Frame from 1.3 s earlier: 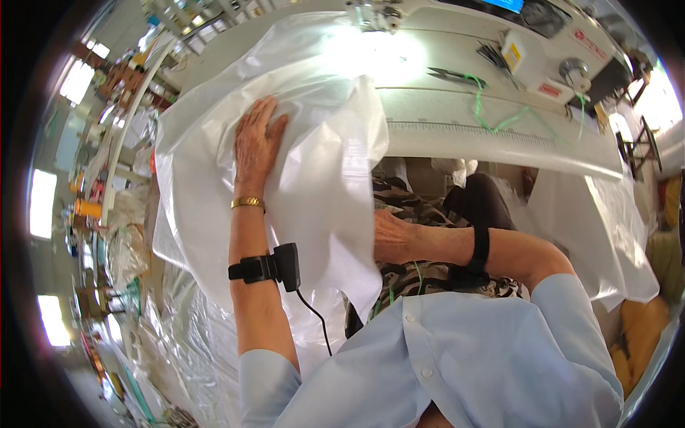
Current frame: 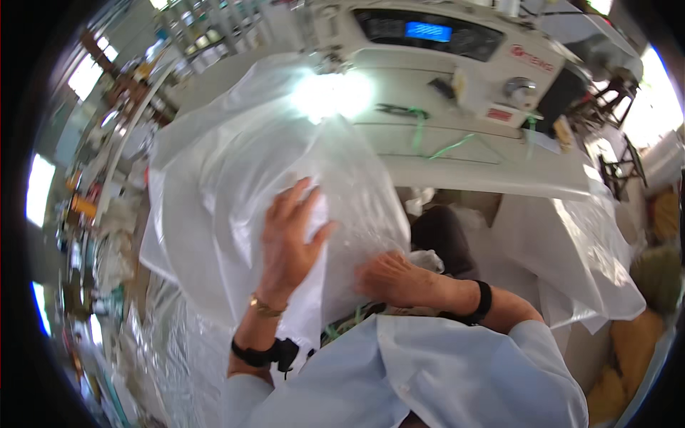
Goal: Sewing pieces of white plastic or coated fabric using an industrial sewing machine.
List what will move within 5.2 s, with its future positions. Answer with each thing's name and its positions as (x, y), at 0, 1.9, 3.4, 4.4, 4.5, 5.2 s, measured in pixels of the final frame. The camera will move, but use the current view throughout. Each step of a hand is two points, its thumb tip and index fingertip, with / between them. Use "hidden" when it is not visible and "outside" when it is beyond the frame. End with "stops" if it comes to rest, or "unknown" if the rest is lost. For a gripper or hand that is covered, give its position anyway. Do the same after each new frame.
white plastic sheeting with translucent liner: (278, 182) (267, 221) (268, 221) (266, 212) (268, 208) (269, 195)
left hand: (312, 223)/(304, 189) (320, 273)/(319, 269) (315, 275)/(303, 271) (333, 276)/(330, 276) (332, 277)/(332, 275) (269, 250)/(264, 254)
right hand: (358, 283)/(362, 272) (360, 261)/(364, 260) (359, 251)/(361, 263) (341, 295)/(347, 284) (331, 298)/(337, 288) (307, 257)/(307, 227)

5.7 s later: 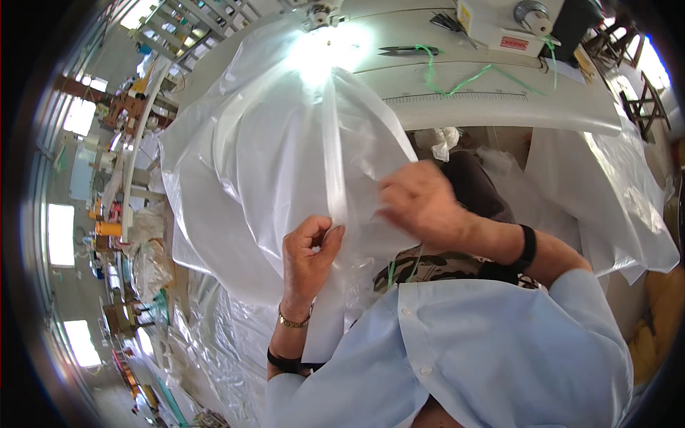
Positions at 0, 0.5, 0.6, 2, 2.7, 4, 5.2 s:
white plastic sheeting with translucent liner: (278, 177) (268, 186) (267, 183) (237, 131) (249, 184) (248, 194) (252, 162)
left hand: (338, 228)/(332, 236) (351, 226)/(345, 232) (348, 225)/(345, 227) (264, 204)/(264, 198) (323, 234)/(322, 221) (316, 221)/(309, 199) (342, 174)/(336, 174)
right hand: (388, 218)/(387, 205) (383, 225)/(394, 216) (363, 242)/(372, 233) (246, 238)/(237, 230) (322, 146)/(318, 140) (332, 121)/(329, 101) (331, 96)/(334, 66)

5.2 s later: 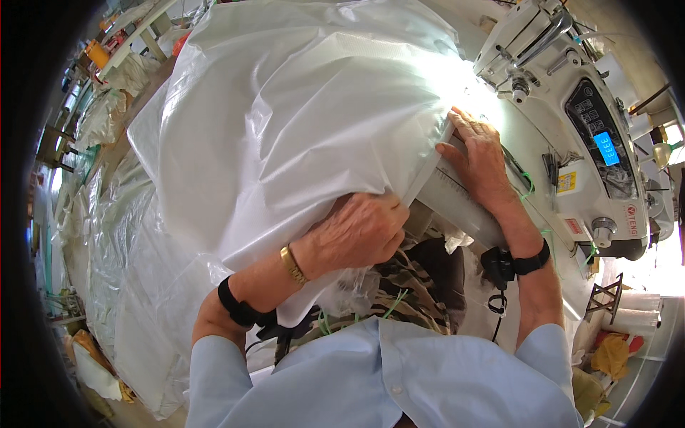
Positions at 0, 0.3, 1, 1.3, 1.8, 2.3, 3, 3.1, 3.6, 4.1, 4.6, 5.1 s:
white plastic sheeting with translucent liner: (305, 128) (303, 116) (312, 105) (322, 132) (321, 154) (312, 154) (324, 158) (325, 153) (330, 144) (323, 180) (283, 175) (281, 183)
left hand: (392, 227)/(389, 223) (434, 169)/(424, 166) (452, 138)/(446, 113) (351, 121)/(357, 93) (342, 113)/(353, 88) (336, 107)/(345, 86) (325, 100)/(337, 85) (322, 97)/(335, 83) (377, 222)/(386, 202) (120, 225)/(97, 210) unknown
right hand: (436, 143)/(454, 114) (439, 146)/(457, 114) (451, 136)/(459, 113) (448, 138)/(457, 118) (331, 261)/(324, 249) (323, 266)/(316, 257) (439, 302)/(438, 295) (438, 307)/(440, 304) (411, 257)/(422, 234) (383, 257)/(387, 245) (379, 174)/(380, 156) (406, 316)/(417, 312)

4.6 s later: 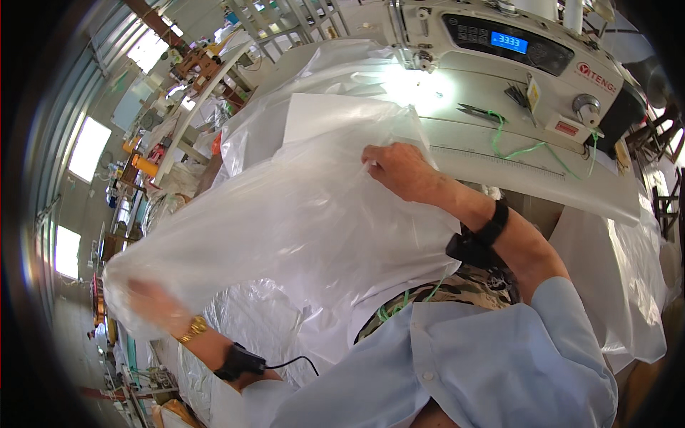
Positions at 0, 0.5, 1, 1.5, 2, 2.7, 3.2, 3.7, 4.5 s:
white plastic sheeting with translucent liner: (310, 187) (322, 206) (322, 216) (335, 214) (319, 221) (320, 196) (329, 202) (304, 181) (337, 215)
left hand: (141, 274)/(125, 271) (144, 260)/(139, 247) (329, 306)/(325, 296) (186, 379)/(190, 378) (195, 281)/(200, 261) (312, 202)/(288, 187) (370, 236)/(369, 234) (210, 179)/(203, 173) (271, 214)/(290, 199)
right hand: (372, 166)/(368, 155) (433, 262)/(444, 258) (394, 217)/(401, 230) (489, 187)/(495, 203) (457, 246)/(468, 242) (449, 242)/(458, 243) (446, 244)/(453, 247) (401, 265)/(397, 261) (410, 272)/(406, 261)

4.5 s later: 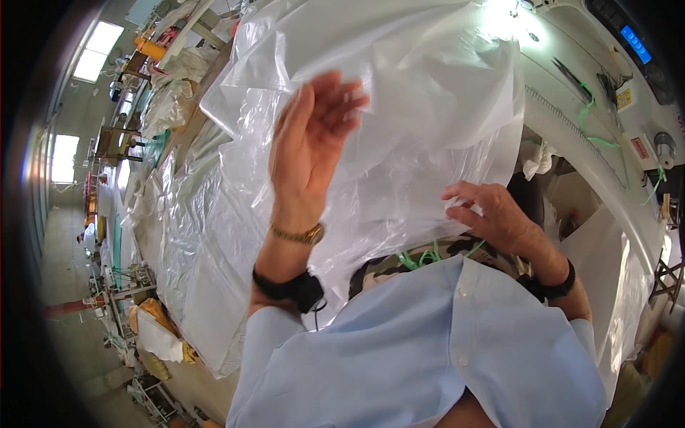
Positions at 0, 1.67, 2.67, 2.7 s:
white plastic sheeting with translucent liner: (380, 118) (400, 110) (416, 86) (414, 83)
left hand: (301, 92)/(334, 77) (310, 25)/(340, 7) (473, 139)/(464, 140) (471, 137)/(464, 139)
right hand: (451, 214)/(448, 198) (457, 227)/(468, 223) (442, 226)/(462, 225) (440, 225)/(460, 225)

